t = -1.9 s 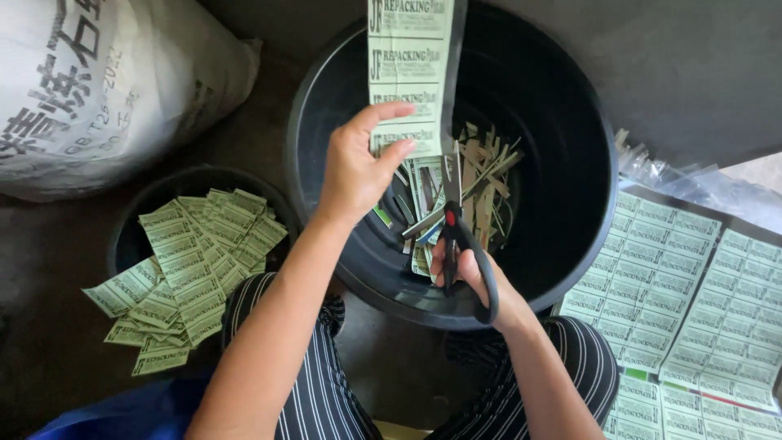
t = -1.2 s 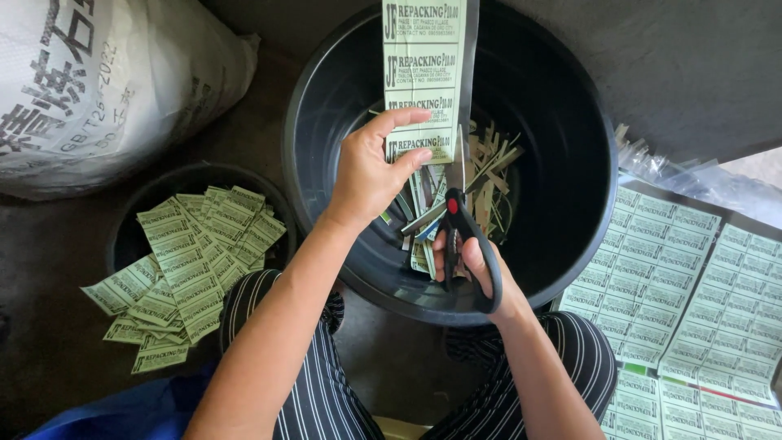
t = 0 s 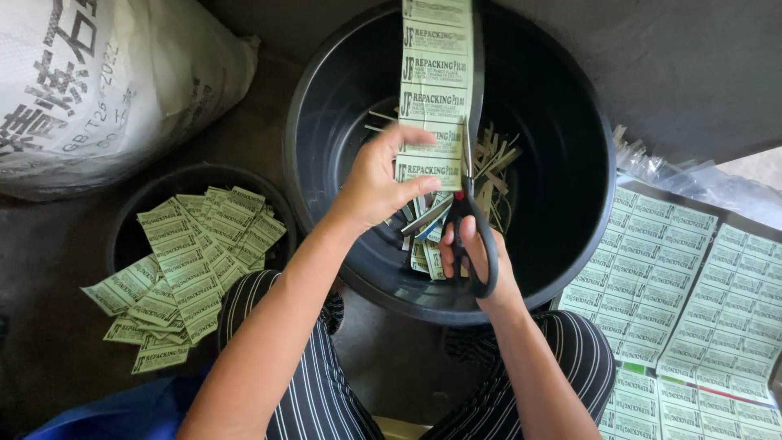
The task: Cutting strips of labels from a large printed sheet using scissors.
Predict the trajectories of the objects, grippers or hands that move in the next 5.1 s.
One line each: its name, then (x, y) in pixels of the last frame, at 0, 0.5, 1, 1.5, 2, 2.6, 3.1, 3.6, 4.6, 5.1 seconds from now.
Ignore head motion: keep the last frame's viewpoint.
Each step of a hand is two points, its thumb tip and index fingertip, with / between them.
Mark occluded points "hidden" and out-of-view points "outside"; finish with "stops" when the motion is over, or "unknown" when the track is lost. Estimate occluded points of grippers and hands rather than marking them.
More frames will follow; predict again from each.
black scissors with red pivot: (467, 208) (445, 222) (455, 218) (475, 207) (481, 197) (455, 214) (467, 209) (483, 196) (568, 204) (442, 217)
green label strip: (436, 88) (401, 108) (421, 117) (447, 127) (454, 135) (417, 178) (428, 196) (438, 219) (395, 186) (252, 145)
left hand: (443, 183)/(434, 133) (404, 112)/(387, 108) (421, 122)/(415, 124) (442, 148)/(435, 152) (445, 158)/(441, 167) (419, 120)/(416, 132) (430, 133)/(431, 151) (444, 170)/(435, 186) (532, 250)/(519, 194) (421, 136)/(415, 159)
right hand: (466, 215)/(444, 241) (451, 231)/(421, 258) (456, 230)/(431, 259) (473, 207)/(430, 230) (468, 205)/(434, 219) (454, 214)/(417, 234) (450, 202)/(415, 219) (477, 185)/(444, 233) (506, 192)/(523, 202) (455, 236)/(415, 240)

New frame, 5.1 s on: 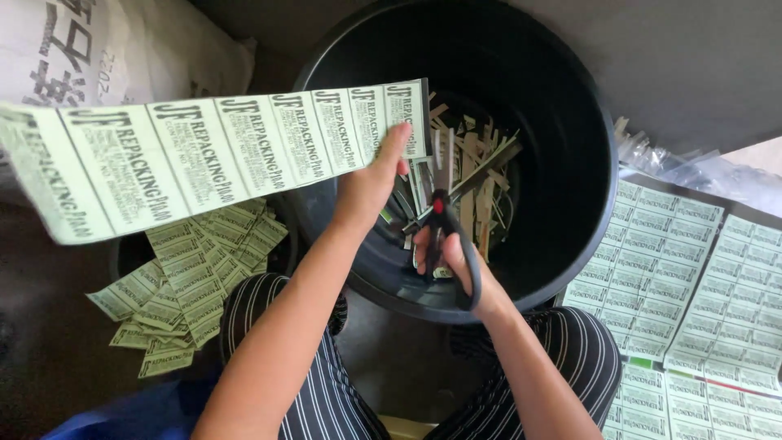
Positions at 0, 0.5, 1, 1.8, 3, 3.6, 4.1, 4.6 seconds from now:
black scissors with red pivot: (441, 216) (443, 215) (456, 207) (539, 188) (596, 189) (594, 188) (641, 188) (624, 187)
green label strip: (244, 149) (263, 152) (294, 140) (399, 144) (180, 266) stops
green label strip: hidden hidden hidden hidden (433, 182) (433, 150) (448, 195) (488, 142)
left hand: (417, 135)/(412, 158) (433, 143)/(424, 175) (445, 162)/(433, 190) (480, 242)/(476, 207) (410, 155)/(399, 139) (415, 158)/(415, 155) (430, 155)/(445, 137) (514, 226)/(504, 214)
right hand: (454, 235)/(414, 240) (452, 232)/(419, 246) (454, 223)/(434, 247) (478, 197)/(483, 212) (555, 205)/(544, 217) (551, 200)/(543, 214) (565, 191)/(575, 190) (544, 189)/(566, 190)

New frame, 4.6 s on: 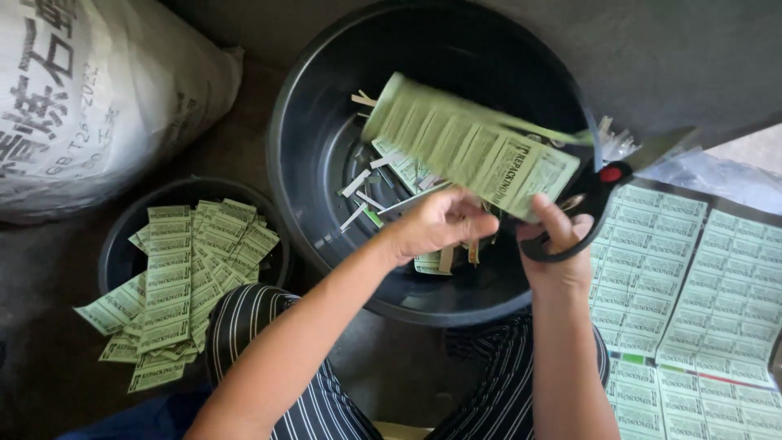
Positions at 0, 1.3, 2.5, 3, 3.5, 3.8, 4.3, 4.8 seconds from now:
black scissors with red pivot: (604, 185) (441, 216) (476, 194) (422, 228) (430, 222) (436, 218) (414, 233) (428, 228)
green label strip: (470, 144) (261, 126) (332, 96) (355, 59) (384, 70) (394, 73) (340, 90) (376, 91)
left hand: (496, 226)/(488, 215) (407, 137)/(404, 147) (433, 170)/(426, 185) (357, 97)/(359, 82) (396, 114)/(384, 96) (406, 119)/(390, 99) (346, 83)/(298, 80) (376, 103)/(366, 106)
right hand: (526, 189)/(548, 189) (459, 241)/(419, 253) (482, 207)/(449, 230) (428, 250)/(402, 263) (445, 243)/(403, 252) (446, 236)/(412, 255) (412, 258)/(411, 283) (433, 249)/(422, 278)

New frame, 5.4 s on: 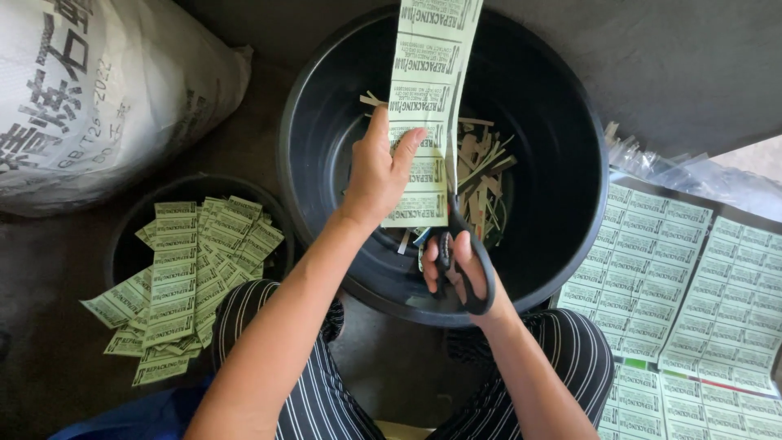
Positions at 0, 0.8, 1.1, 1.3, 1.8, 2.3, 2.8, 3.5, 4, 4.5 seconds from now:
black scissors with red pivot: (456, 220) (477, 206) (484, 198) (484, 196) (456, 213) (465, 204) (483, 192) (497, 184) (508, 187) (548, 188)
green label strip: (424, 104) (449, 116) (459, 126) (453, 132) (417, 176) (427, 188) (442, 213) (447, 232) (418, 214) (177, 275)
left hand: (427, 127)/(416, 105) (450, 151)/(442, 130) (459, 165)/(454, 143) (464, 162)/(443, 133) (427, 127)/(404, 112) (440, 136)/(422, 126) (449, 162)/(445, 164) (462, 179)/(459, 179) (438, 158)/(422, 149) (166, 283)/(116, 277)
right hand: (462, 228)/(426, 256) (481, 210)/(440, 238) (484, 207)/(447, 194) (483, 211)/(443, 201) (440, 224)/(418, 247) (460, 218)/(423, 223) (467, 183)/(437, 223) (494, 187)/(453, 199) (503, 187)/(476, 213) (550, 191)/(517, 210)

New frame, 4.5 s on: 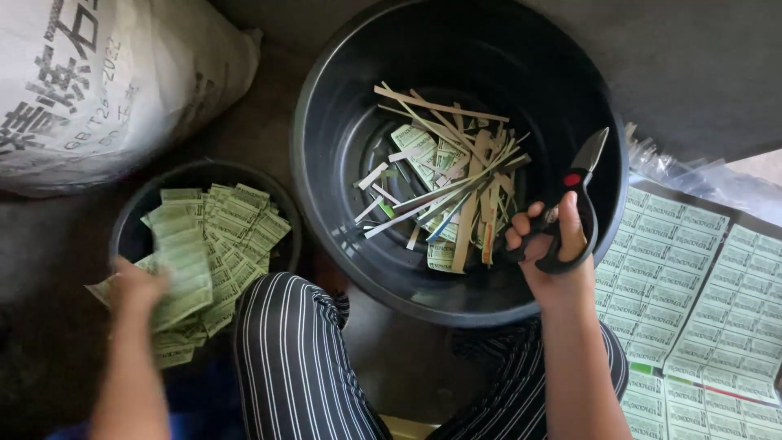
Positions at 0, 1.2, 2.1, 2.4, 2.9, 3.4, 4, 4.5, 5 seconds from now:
black scissors with red pivot: (569, 192) (607, 186) (664, 197) (673, 213) (581, 193) (470, 210) (485, 205) (497, 196) (517, 190)
green label strip: (181, 263) (194, 253) stops
green label strip: (434, 183) (441, 135) (522, 193) (563, 165) (420, 99) (316, 86) (337, 94) (362, 101) (388, 57)
left hand: (169, 270)/(119, 263) (413, 134)/(411, 133) (489, 172)/(499, 133) (544, 249)/(534, 216) (511, 193)/(501, 208) (452, 112)/(448, 112) (459, 131)/(449, 129) (471, 156)/(466, 175) (465, 147)/(444, 118)
right hand: (572, 195)/(535, 213) (592, 198)/(562, 211) (582, 196)/(607, 198) (608, 189)/(614, 188) (510, 204)/(505, 211) (483, 232)/(441, 241) (489, 222)/(458, 245) (499, 210)/(469, 236) (517, 199)/(483, 221)

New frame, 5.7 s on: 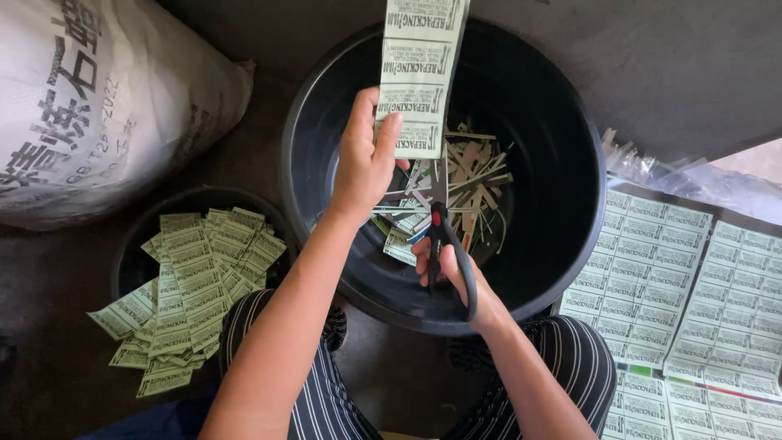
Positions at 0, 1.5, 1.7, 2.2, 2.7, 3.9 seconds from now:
black scissors with red pivot: (440, 227) (428, 237) (443, 233) (455, 226) (467, 218) (450, 228)
green label strip: (417, 67) (372, 115) (397, 111) (421, 118) (434, 128) (411, 178)
left hand: (397, 114)/(399, 98) (370, 96)/(362, 93) (409, 114)/(382, 94) (422, 128)/(412, 126) (440, 140)/(427, 135) (416, 130)/(404, 109)
right hand: (447, 245)/(414, 250) (427, 255)/(421, 284) (446, 244)/(415, 272) (462, 238)/(430, 265) (464, 229)/(443, 262) (453, 239)/(423, 260)

